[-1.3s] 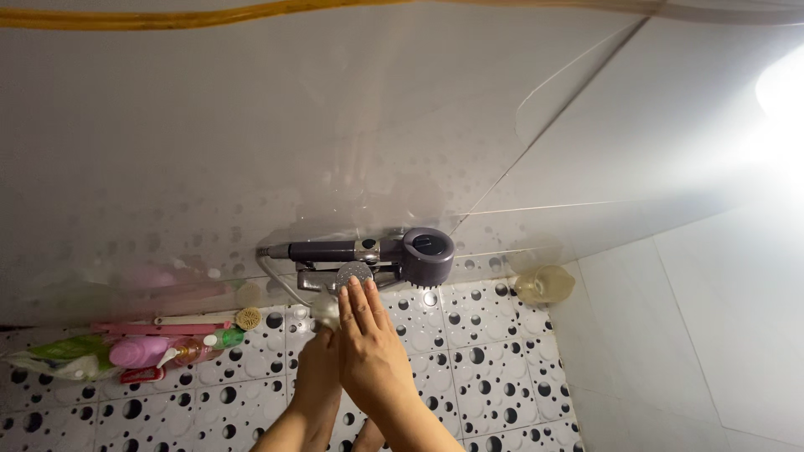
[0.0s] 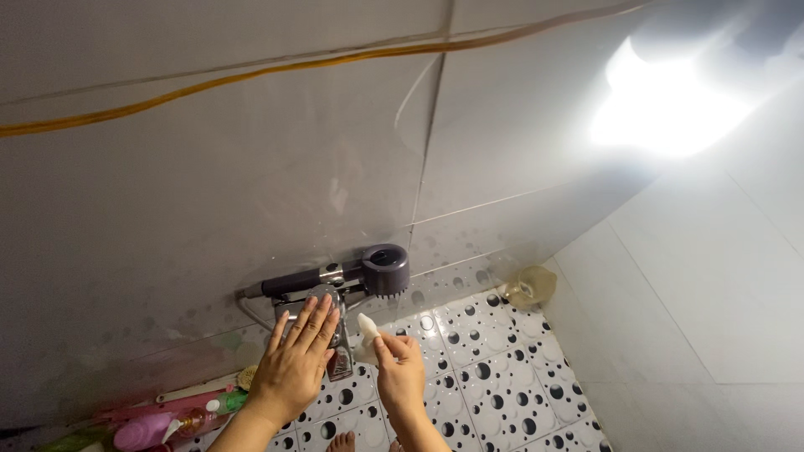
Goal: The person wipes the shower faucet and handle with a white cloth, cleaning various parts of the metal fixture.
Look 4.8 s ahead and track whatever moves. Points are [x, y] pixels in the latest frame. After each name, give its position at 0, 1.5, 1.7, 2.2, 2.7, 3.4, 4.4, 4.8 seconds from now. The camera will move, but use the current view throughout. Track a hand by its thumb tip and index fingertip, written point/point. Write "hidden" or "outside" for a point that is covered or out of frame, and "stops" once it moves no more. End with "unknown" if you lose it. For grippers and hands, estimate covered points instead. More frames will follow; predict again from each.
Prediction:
white cloth: [367, 336] hidden [371, 305] [376, 319] [378, 319] [345, 294] [326, 306] [324, 338]
chrome faucet lever handle: [335, 333] [335, 333] [335, 333] [312, 323] [326, 328] [307, 323] stops
left hand: [332, 351]/[335, 309] [374, 419]/[368, 365] [372, 421]/[370, 361] [340, 404]/[344, 384] [329, 351]/[328, 349] [330, 358]/[348, 347] [325, 374]/[344, 363] [327, 359]/[350, 364]
right hand: [378, 339]/[376, 336] [371, 332]/[370, 300] [375, 346]/[368, 307] [358, 352]/[355, 336] [351, 354]/[351, 328] [334, 328]/[333, 295] [317, 332]/[321, 316] [322, 361]/[328, 349]

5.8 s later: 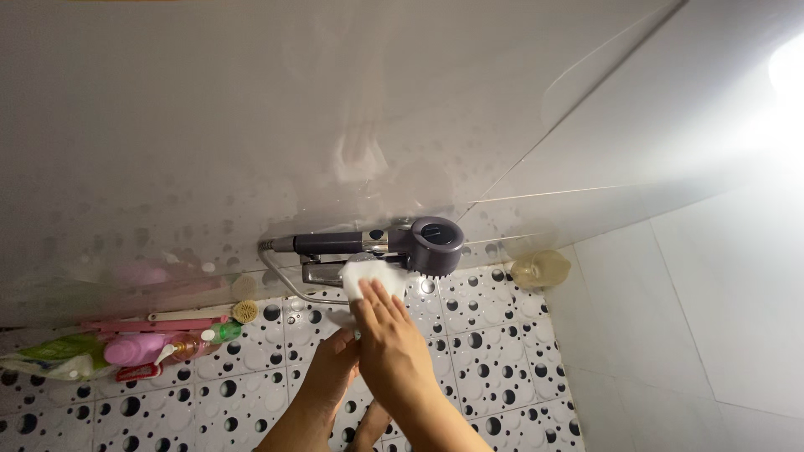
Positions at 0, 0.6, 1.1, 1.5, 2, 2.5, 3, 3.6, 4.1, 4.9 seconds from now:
white cloth: [371, 281] [366, 292] [369, 297] [352, 261] [364, 272] [377, 296] [378, 302] [371, 311] [376, 307] [376, 302]
left hand: [367, 335]/[380, 334] [366, 342]/[369, 331] [357, 339]/[374, 329] [347, 323]/[380, 319] [351, 302]/[385, 298] [365, 318]/[368, 272] [364, 323]/[369, 285] [366, 340]/[367, 288] [367, 342]/[366, 286] [358, 323]/[365, 288]
right hand: [363, 330]/[356, 304] [364, 342]/[355, 302] [370, 348]/[355, 300] [354, 287]/[353, 252] [368, 301]/[366, 271] [379, 320]/[383, 288] [371, 306]/[364, 302] [366, 304]/[362, 303] [365, 309]/[366, 308] [369, 294]/[362, 298]

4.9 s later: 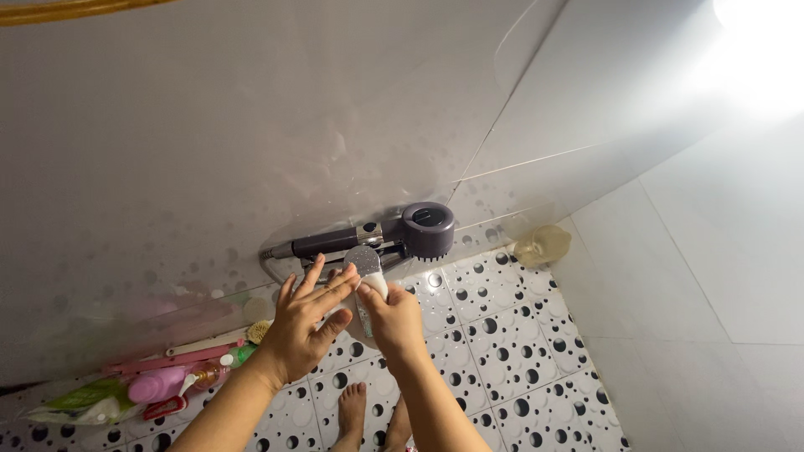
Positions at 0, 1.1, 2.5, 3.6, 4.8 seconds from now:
white cloth: [372, 294] [374, 283] [374, 301] [382, 259] [380, 279]
left hand: [352, 313]/[358, 281] [352, 309]/[354, 267] [329, 267]/[351, 264] [365, 305]/[355, 287] [361, 345]/[363, 268]
right hand: [363, 286]/[358, 292] [369, 281]/[368, 292] [364, 299]/[371, 304] [372, 258]/[393, 277] [372, 278]/[368, 285]

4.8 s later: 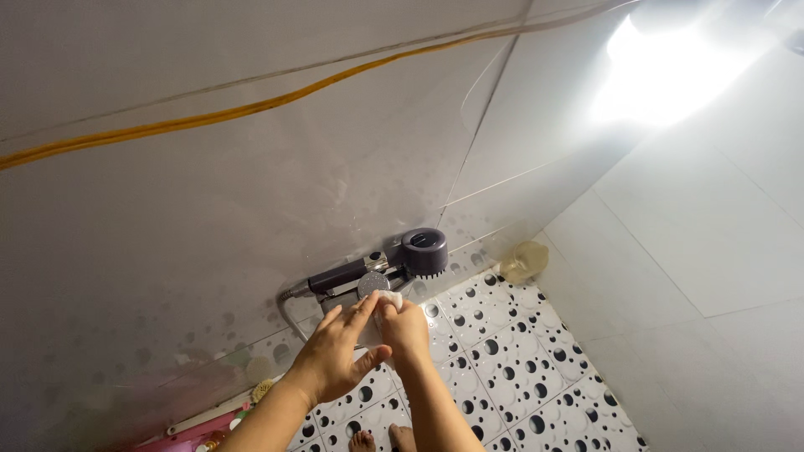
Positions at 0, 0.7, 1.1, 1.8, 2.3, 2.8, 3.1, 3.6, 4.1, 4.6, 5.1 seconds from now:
white cloth: [391, 300] [388, 312] [395, 325] [394, 314] [391, 325] [392, 339] [383, 315] [386, 310] [392, 313] [396, 340] [392, 333]
left hand: [390, 357]/[376, 289] [375, 337]/[367, 292] [394, 344]/[379, 304] [392, 330]/[375, 300] [384, 324]/[367, 286] [378, 314]/[372, 287] [349, 310]/[375, 285] [367, 318]/[381, 281] [355, 317]/[380, 290] [348, 307]/[381, 293] [350, 310]/[382, 291]
right hand: [384, 300]/[380, 308] [379, 309]/[375, 317] [388, 321]/[385, 330] [385, 313]/[383, 324] [386, 323]/[381, 329] [388, 335]/[384, 342] [379, 313]/[380, 324] [385, 300]/[377, 309] [386, 302]/[379, 313] [395, 323]/[386, 332] [391, 318]/[383, 325]

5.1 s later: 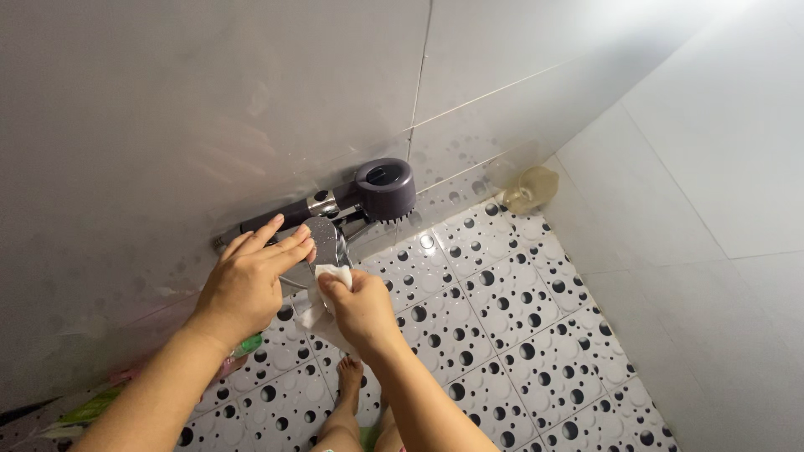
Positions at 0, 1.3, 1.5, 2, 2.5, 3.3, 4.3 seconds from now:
white cloth: [327, 294] [331, 313] [329, 301] [329, 307] [332, 315] [343, 258] [306, 280]
left hand: [272, 266]/[313, 246] [270, 290]/[311, 247] [268, 287]/[312, 246] [272, 286]/[312, 248] [278, 286]/[313, 245] [277, 295]/[314, 243] [324, 336]/[314, 293]
right hand: [324, 277]/[319, 284] [332, 287]/[325, 297] [329, 276]/[320, 287] [325, 290]/[319, 296] [326, 291]/[320, 296] [340, 269]/[331, 264] [321, 315]/[326, 260]

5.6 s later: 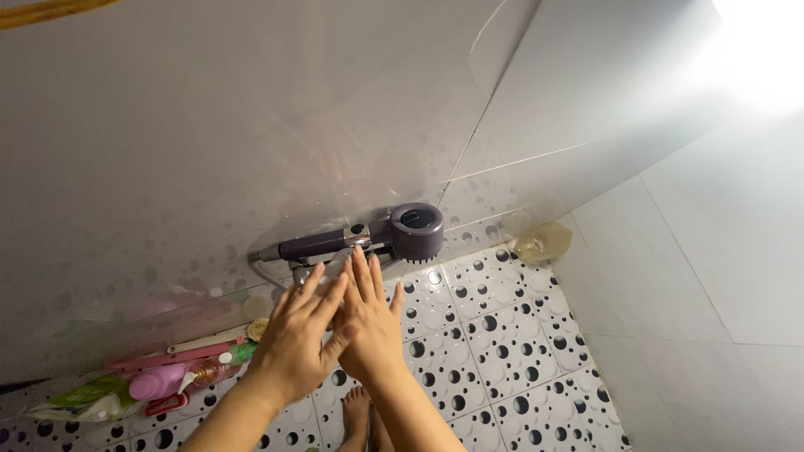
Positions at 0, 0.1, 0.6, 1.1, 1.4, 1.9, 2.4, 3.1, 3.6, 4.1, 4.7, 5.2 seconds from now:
white cloth: hidden hidden [335, 279] [337, 292] [339, 300] [377, 324] [357, 332] [359, 321] [355, 319] [358, 275] stops
left hand: [356, 325]/[345, 272] [353, 309]/[340, 257] [359, 327]/[351, 273] [356, 363]/[351, 299] [342, 310]/[342, 265] [329, 313]/[338, 276] [310, 306]/[344, 268] [319, 308]/[348, 271] [311, 304]/[346, 271] [326, 332]/[350, 281] [333, 326]/[338, 292] [306, 338]/[347, 291]
right hand: [333, 309]/[351, 258] [331, 299]/[348, 248] [339, 317]/[349, 271] [343, 340]/[358, 287] [341, 308]/[353, 265] [401, 309]/[376, 307] [358, 317]/[349, 323] [358, 307]/[352, 312] [354, 302]/[351, 308] [353, 266]/[384, 274] [340, 333]/[352, 292] [359, 330]/[357, 288]

